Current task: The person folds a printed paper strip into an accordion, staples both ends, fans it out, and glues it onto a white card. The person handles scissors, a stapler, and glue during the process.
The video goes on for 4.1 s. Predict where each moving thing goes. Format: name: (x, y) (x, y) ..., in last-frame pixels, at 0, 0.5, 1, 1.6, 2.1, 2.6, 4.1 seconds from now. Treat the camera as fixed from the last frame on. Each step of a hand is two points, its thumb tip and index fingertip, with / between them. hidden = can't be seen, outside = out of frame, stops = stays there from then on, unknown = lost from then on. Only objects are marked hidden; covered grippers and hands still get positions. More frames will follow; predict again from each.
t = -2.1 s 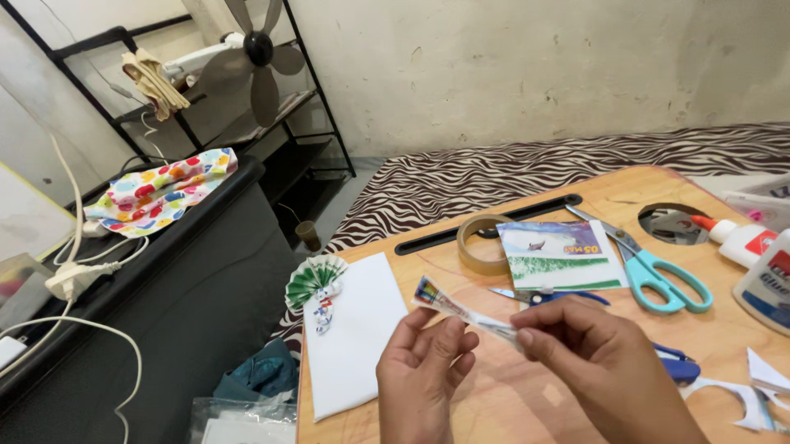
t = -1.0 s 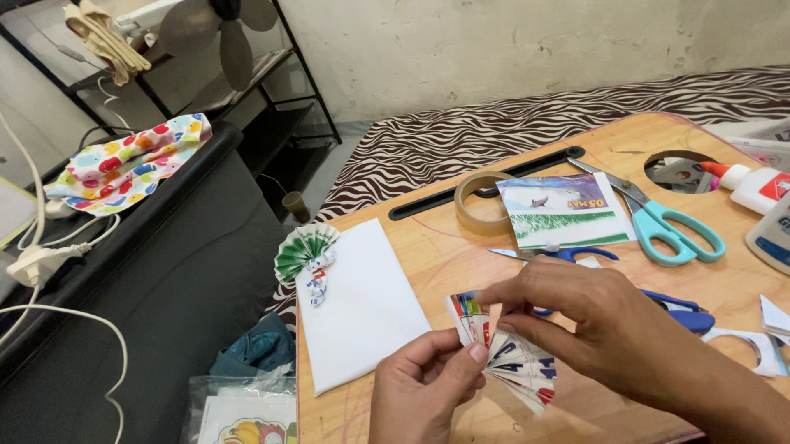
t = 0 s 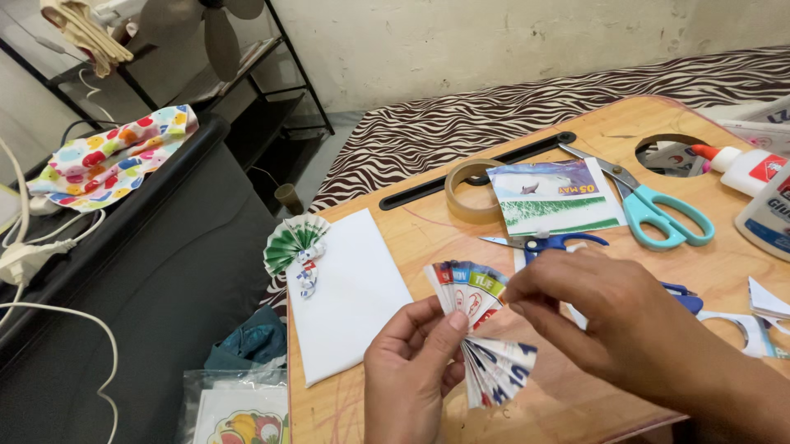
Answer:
printed accordion paper fan: (479, 334) (478, 322) (488, 333) (491, 334) (504, 344) (505, 342) (512, 343)
left hand: (458, 313)/(461, 300) (451, 308)/(447, 299) (470, 328)/(448, 292) (471, 331)/(464, 312) (485, 335)/(480, 324) (485, 335)/(480, 325) (491, 346)/(484, 334)
right hand: (525, 312)/(517, 295) (528, 330)/(516, 305) (530, 318)/(521, 298) (542, 330)/(518, 276) (540, 327)/(516, 292) (549, 324)/(526, 301) (532, 359)/(526, 330)

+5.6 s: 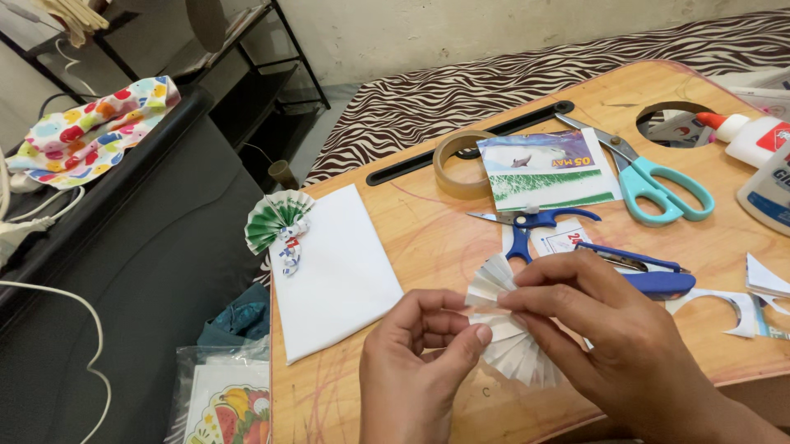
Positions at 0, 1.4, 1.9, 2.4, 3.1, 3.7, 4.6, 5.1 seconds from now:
printed accordion paper fan: (507, 323) (498, 348) (497, 358) (490, 356) (492, 337) (486, 301) (505, 293) (509, 302)
blue stapler: (642, 274) (642, 274) (642, 274) (642, 274) (642, 274) (621, 268) (555, 325) (555, 324)
left hand: (488, 330)/(468, 306) (472, 328)/(464, 322) (470, 335)/(454, 332) (481, 355)/(466, 322) (461, 335)/(457, 324) (456, 307)/(452, 295) (498, 317)/(494, 309) (501, 316)/(494, 304)
right hand: (528, 323)/(514, 298) (512, 354)/(507, 329) (500, 351)/(503, 335) (494, 360)/(503, 345) (518, 346)/(526, 325) (608, 296)/(607, 239) (566, 363)/(534, 284) (570, 367)/(536, 290)

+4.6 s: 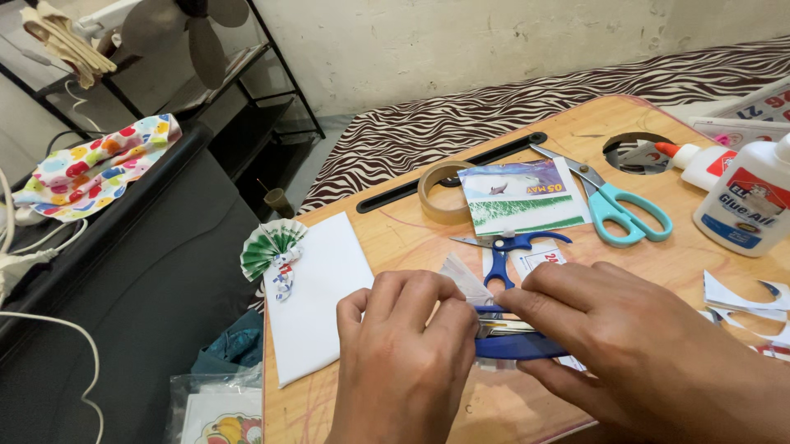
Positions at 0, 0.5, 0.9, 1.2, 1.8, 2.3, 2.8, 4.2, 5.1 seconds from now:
printed accordion paper fan: (475, 308) (478, 317) (474, 323) (473, 327) (459, 332) (466, 322) (455, 330) (367, 225) (334, 261)
blue stapler: (518, 337) (519, 337) (517, 338) (524, 319) (599, 285) (591, 287) (610, 279) (610, 279) hidden
left hand: (470, 331)/(465, 323) (471, 330)/(464, 319) (488, 375)/(478, 321) (497, 384)/(474, 279) (440, 306)/(438, 289) (454, 323)/(437, 299) (438, 327)/(436, 291) (322, 294)/(321, 283) (260, 310)/(250, 296)
right hand: (537, 374)/(505, 300) (540, 377)/(507, 306) (533, 377)/(505, 309) (532, 354)/(510, 302) (597, 315)/(580, 257) (562, 305)/(553, 247) (478, 313)/(459, 283) (399, 223)/(411, 226) (360, 253)/(362, 256)

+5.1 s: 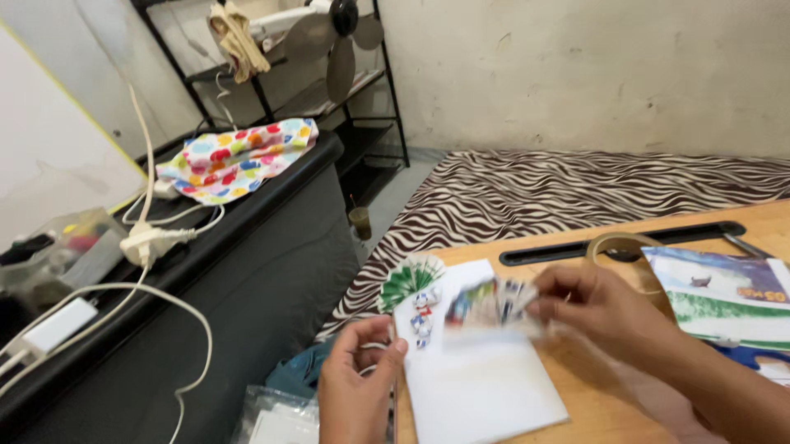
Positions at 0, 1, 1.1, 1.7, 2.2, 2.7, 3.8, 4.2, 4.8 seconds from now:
printed accordion paper fan: (491, 308) (479, 378) (479, 366) (478, 340) (470, 338) (468, 341) (479, 346) (516, 366) (509, 358)
white card with green paper fan: (475, 358) (475, 358) (475, 358) (475, 358) (475, 358) (475, 358) (490, 358) (519, 377) (528, 377)
left hand: (405, 343)/(390, 322) (454, 424)/(434, 409) (454, 408)/(434, 396) (475, 396)/(459, 366) (464, 384)/(452, 364) (433, 337)/(426, 304) (474, 402)/(414, 328) (497, 421)/(467, 367) (491, 393)/(461, 324)
right hand: (531, 309)/(526, 311) (503, 359)/(501, 339) (502, 345)/(497, 329) (512, 345)/(502, 323) (509, 346)/(496, 329) (508, 341)/(496, 326) (546, 395)/(523, 361) (568, 418)/(536, 370) (569, 417)/(540, 377)

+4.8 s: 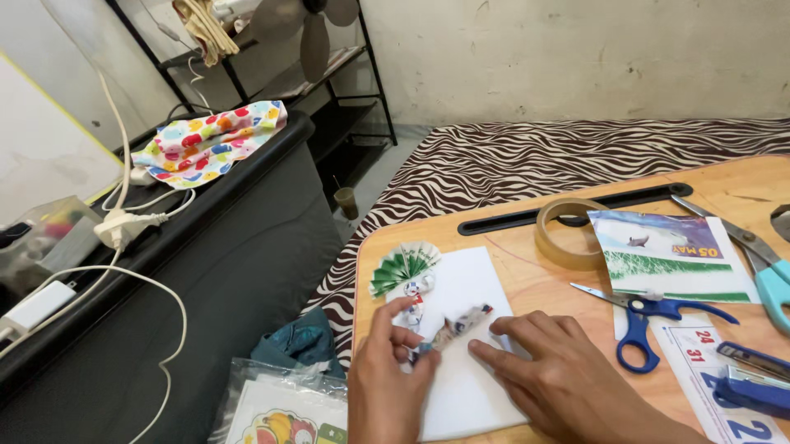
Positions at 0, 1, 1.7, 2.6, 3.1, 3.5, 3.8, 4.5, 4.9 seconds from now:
printed accordion paper fan: (452, 329) (443, 323) (432, 323) (645, 247) (615, 269) (582, 261) (577, 261) (580, 266) (582, 266)
large Glue-All bottle: hidden hidden hidden outside outside outside (786, 160) outside outside
white card with green paper fan: (456, 342) (475, 333) stops
left hand: (436, 362)/(409, 301) (438, 348)/(398, 289) (422, 354)/(404, 322) (648, 272)/(625, 236) (592, 283)/(595, 245) (569, 266)/(568, 246) (563, 267)/(563, 241) (570, 264)/(568, 250) (571, 264)/(567, 250)
right hand: (504, 378)/(477, 343) (482, 315)/(479, 296) (527, 295)/(523, 253) outside outside outside outside outside (773, 200)/outside

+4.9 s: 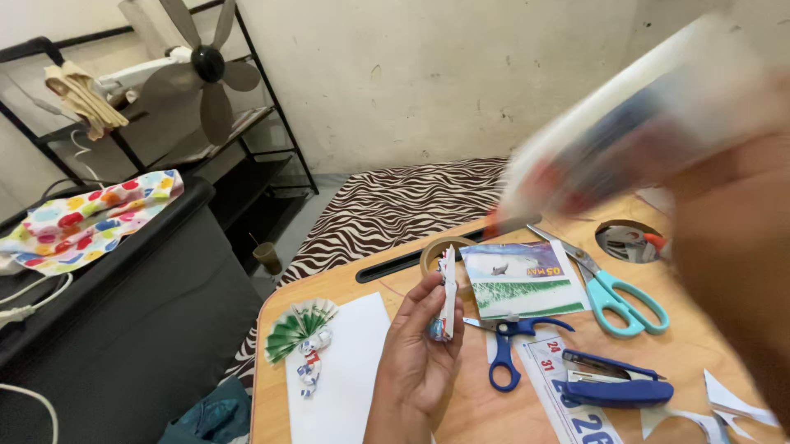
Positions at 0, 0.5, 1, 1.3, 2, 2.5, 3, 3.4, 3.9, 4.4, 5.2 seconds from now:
printed accordion paper fan: (447, 292) (457, 294) (461, 300) (461, 300) (464, 302) (463, 299) (476, 303) (512, 304) (564, 272) (531, 274) (349, 344)
large Glue-All bottle: (623, 133) (564, 192) (548, 202) (551, 199) (554, 194) (567, 193) (693, 230) outside outside outside hidden
left hand: (436, 292)/(435, 279) (447, 298)/(446, 274) (450, 295)/(454, 272) (451, 294)/(456, 273) (452, 296)/(459, 273) (450, 296)/(460, 272) (463, 307)/(466, 277) (502, 305)/(504, 275) (584, 277)/(539, 232) (549, 283)/(514, 237) (356, 375)/(324, 300)
right hand: (538, 228)/(547, 188) (577, 181)/(592, 160) (561, 192)/(568, 171) (561, 189)/(569, 169) (563, 188)/(573, 165) (577, 181)/(587, 164) (744, 242)/(695, 235) outside/(785, 326) (769, 338)/outside outside (380, 347)/(370, 315)

